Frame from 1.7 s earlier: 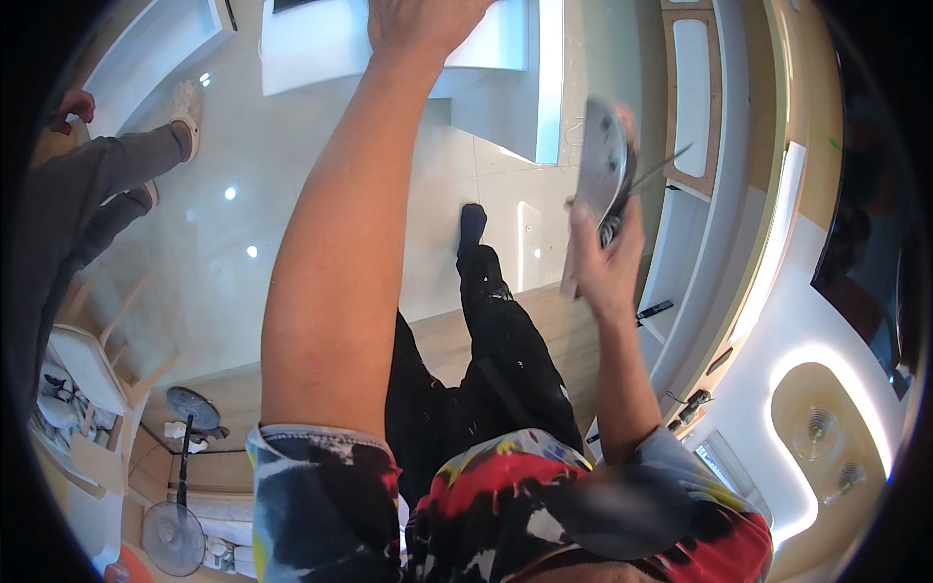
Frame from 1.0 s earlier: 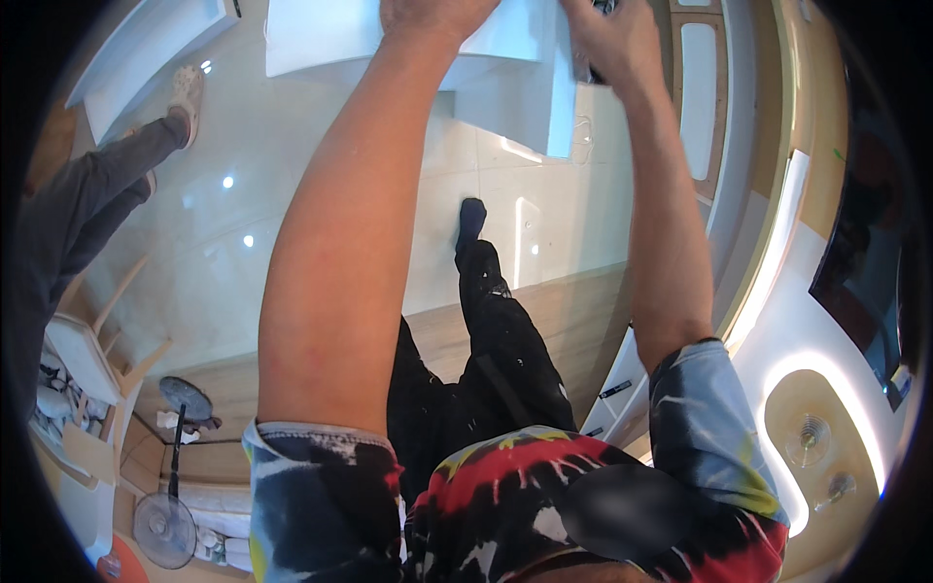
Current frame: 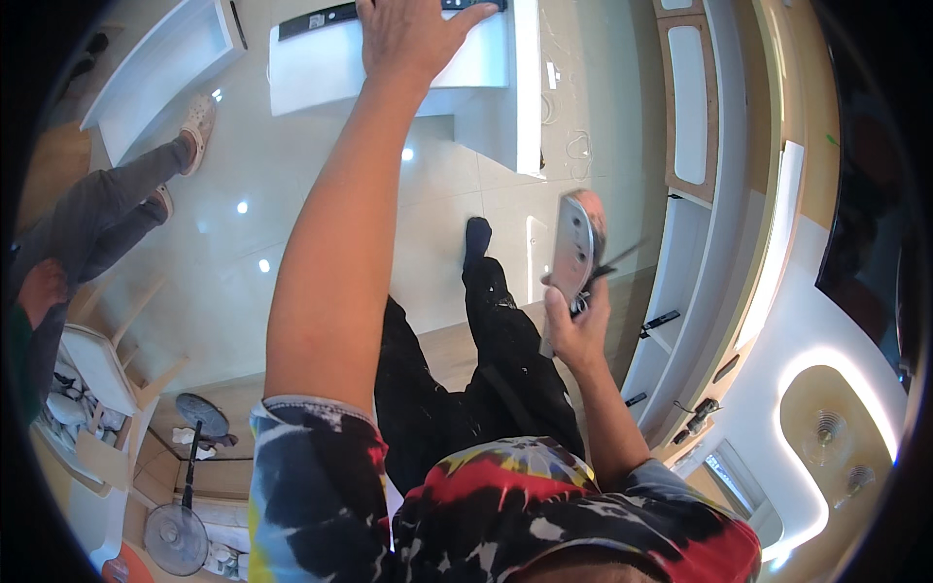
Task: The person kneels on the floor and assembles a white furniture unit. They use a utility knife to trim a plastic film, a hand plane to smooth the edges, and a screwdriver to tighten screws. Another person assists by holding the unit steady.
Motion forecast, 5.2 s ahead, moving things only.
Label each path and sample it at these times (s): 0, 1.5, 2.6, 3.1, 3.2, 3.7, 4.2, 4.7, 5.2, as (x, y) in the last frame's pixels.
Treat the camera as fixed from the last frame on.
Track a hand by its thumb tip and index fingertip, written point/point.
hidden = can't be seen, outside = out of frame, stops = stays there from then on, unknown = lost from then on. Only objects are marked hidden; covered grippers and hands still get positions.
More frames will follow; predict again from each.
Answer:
metal hand plane: (574, 265) (550, 328) (628, 342) (589, 426) (602, 438) (609, 438) (637, 399) (571, 248) (574, 210)
left hand: (486, 9)/outside (605, 305)/(565, 297) (565, 180)/(528, 118) (515, 83)/(501, 22) (516, 74)/(503, 11) (530, 183)/(526, 136) (541, 224)/(538, 178) (553, 126)/(545, 133) (563, 82)/(537, 80)
right hand: (548, 280)/(571, 264) (683, 262)/(669, 245) (665, 323)/(621, 299) (634, 443)/(587, 423) (654, 456)/(596, 426) (652, 449)/(621, 435) (680, 407)/(648, 382) (623, 361)/(618, 255) (580, 342)/(595, 190)

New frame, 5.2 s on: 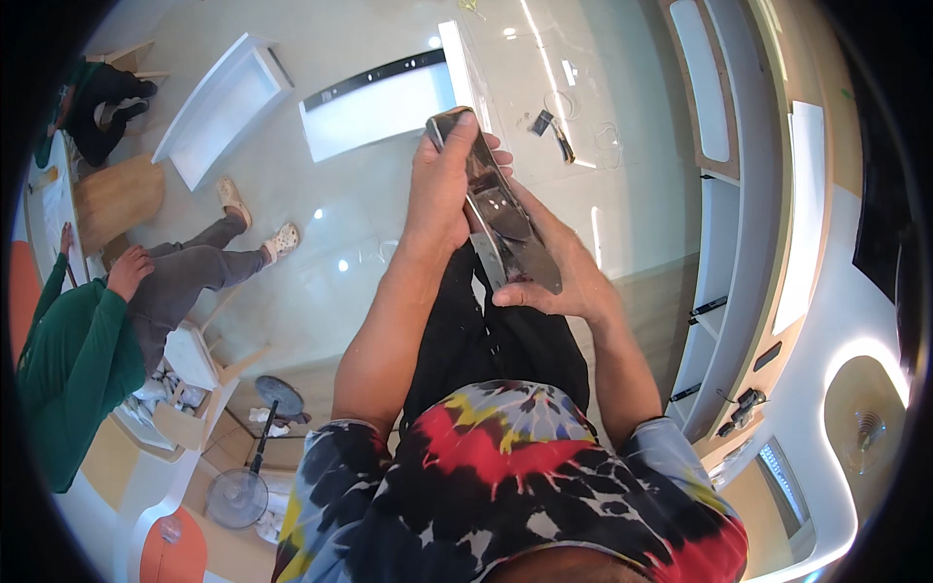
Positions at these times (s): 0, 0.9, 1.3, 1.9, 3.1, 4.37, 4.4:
metal hand plane: (493, 204) (481, 115) (493, 111) (436, 147) (618, 145) (605, 77) (605, 77)
left hand: (472, 119)/(471, 115) (430, 60)/(405, 60) (431, 64)/(406, 65) (475, 168)/(477, 153) (368, 97)/(350, 89) (362, 132)/(331, 134) (368, 122)/(338, 124)
right hand: (493, 292)/(514, 187) (476, 147)/(505, 118) (495, 146)/(520, 117) (473, 242)/(491, 160) (613, 147)/(605, 162) (624, 95)/(622, 100) (628, 80)/(626, 84)

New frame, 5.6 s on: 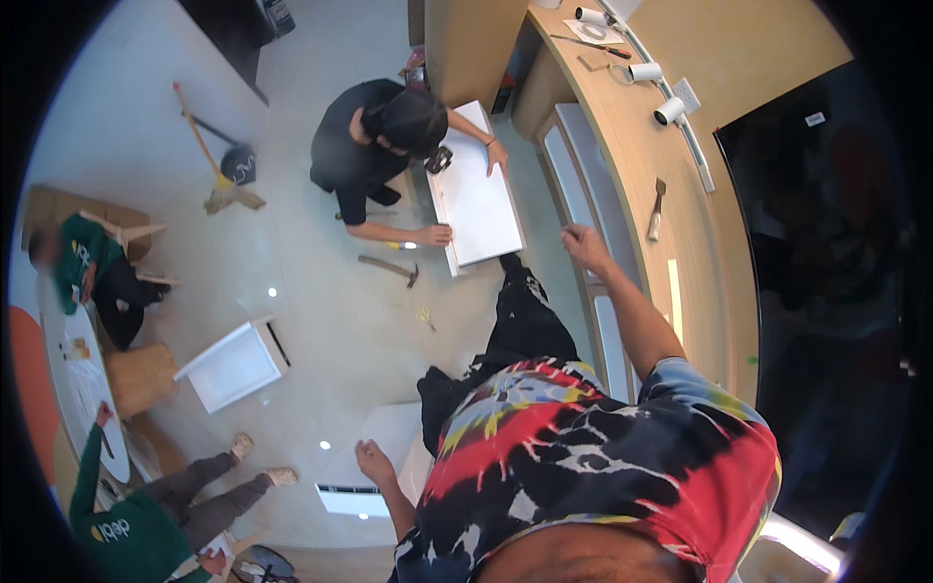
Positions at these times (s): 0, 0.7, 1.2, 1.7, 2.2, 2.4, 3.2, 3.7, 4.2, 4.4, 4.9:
long metal file with red and black handle: (593, 45) (581, 47) (590, 25) (494, 249) (451, 463) (454, 503) (422, 542) (421, 542) (414, 535) (417, 539) (423, 539)
left hand: (370, 440)/(362, 442) (481, 436)/(480, 440) (499, 434)/(494, 439) (460, 445)/(452, 447) (429, 525)/(424, 523) (440, 524)/(432, 524) (349, 476)/(327, 476) (354, 475)/(331, 475) stops
right hand: (564, 233)/(566, 231) (600, 52)/(599, 46) (602, 36)/(603, 33) (532, 251)/(529, 249) (488, 409)/(489, 401) (482, 450)/(480, 441) (450, 503)/(457, 498) (443, 498)/(450, 493) (432, 491)/(440, 486) (444, 496)/(448, 489) (451, 495)/(460, 490)

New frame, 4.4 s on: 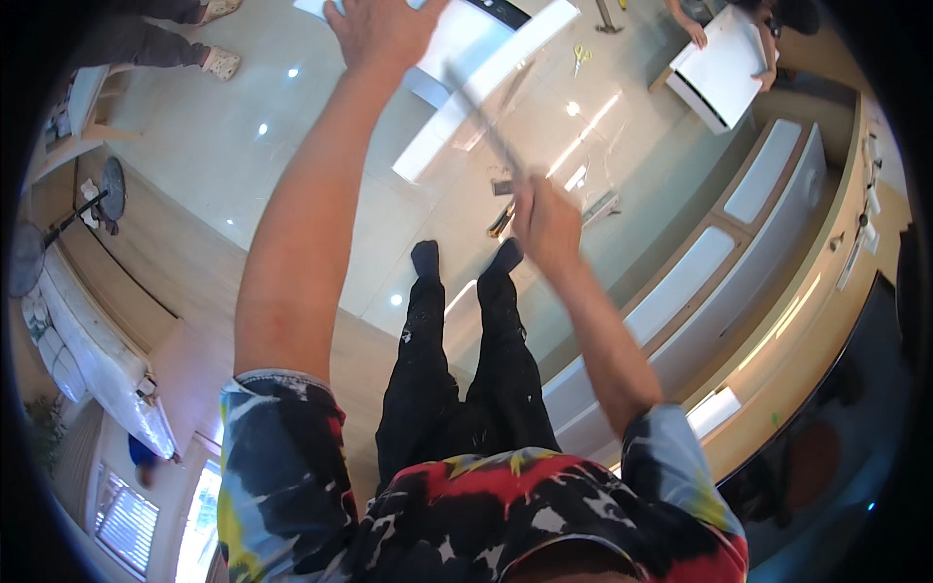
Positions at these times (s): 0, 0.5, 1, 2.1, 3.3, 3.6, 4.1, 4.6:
long metal file with red and black handle: (493, 137) (498, 164) (551, 41) (528, 61) (581, 22) (532, 90) (574, 5) (560, 128)
right hand: (517, 173)/(527, 175) (528, 186)/(545, 196) (552, 107)/(573, 127) (546, 137)/(567, 159) (568, 94)/(582, 106) (564, 117)/(576, 130) (584, 63)/(597, 82) (588, 143)/(601, 159)

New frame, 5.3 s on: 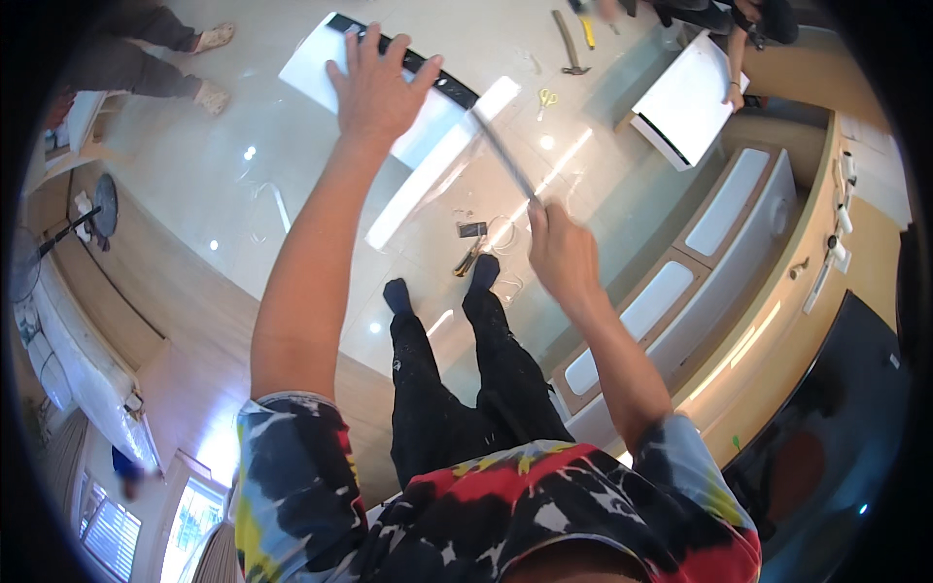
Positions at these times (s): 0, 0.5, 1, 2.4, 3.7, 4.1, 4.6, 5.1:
long metal file with red and black handle: (510, 163) (506, 135) (501, 143) (524, 92) (528, 117) (514, 125) (561, 100) (453, 220)
left hand: (435, 63)/(403, 35) (443, 63)/(411, 34) (453, 58)/(422, 30) (447, 59)/(423, 47) (450, 54)/(427, 44) (442, 55)/(418, 44) (447, 52)/(414, 21) (408, 59)/(358, 28)
right hand: (526, 193)/(540, 203) (526, 163)/(545, 180) (522, 189)/(542, 208) (541, 153)/(556, 169) (544, 154)/(558, 178) (538, 156)/(552, 181) (504, 93)/(520, 116) (437, 269)/(448, 266)

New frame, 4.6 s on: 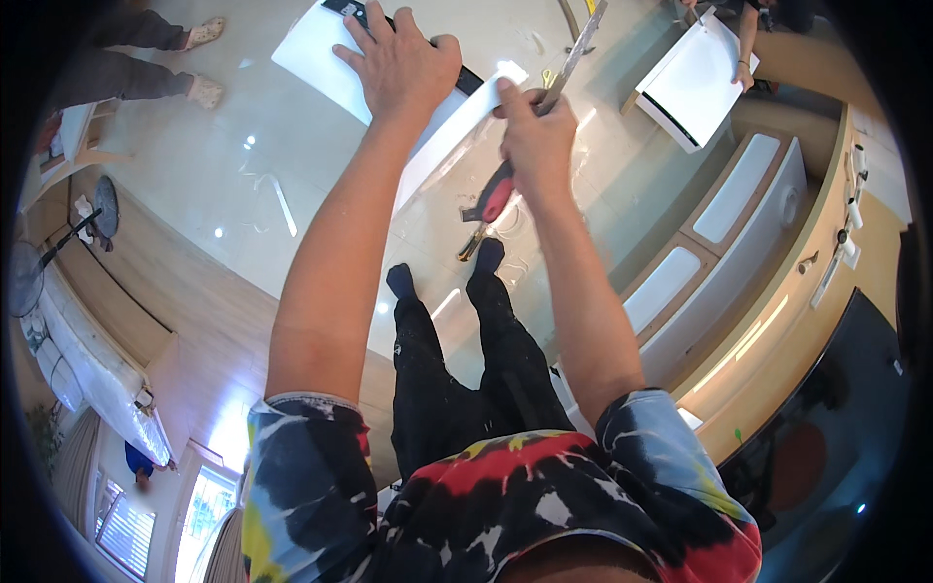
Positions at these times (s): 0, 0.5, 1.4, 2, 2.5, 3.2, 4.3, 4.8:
long metal file with red and black handle: (557, 87) (447, 216) (418, 213) (434, 220) (437, 236) (411, 154) (417, 236) (492, 221)
left hand: (434, 40)/(398, 9) (393, 51)/(337, 21) (360, 27)/(323, 26) (353, 31)/(308, 29) (358, 33)/(310, 34) (362, 36)/(318, 33) (354, 30)/(310, 31) (378, 57)/(370, 63)
right hand: (495, 83)/(514, 105) (432, 268)/(444, 263) (441, 240)/(462, 244) (450, 255)/(469, 262) (460, 274)/(478, 280) (443, 222)/(466, 232) (438, 270)/(463, 280) (490, 280)/(502, 291)

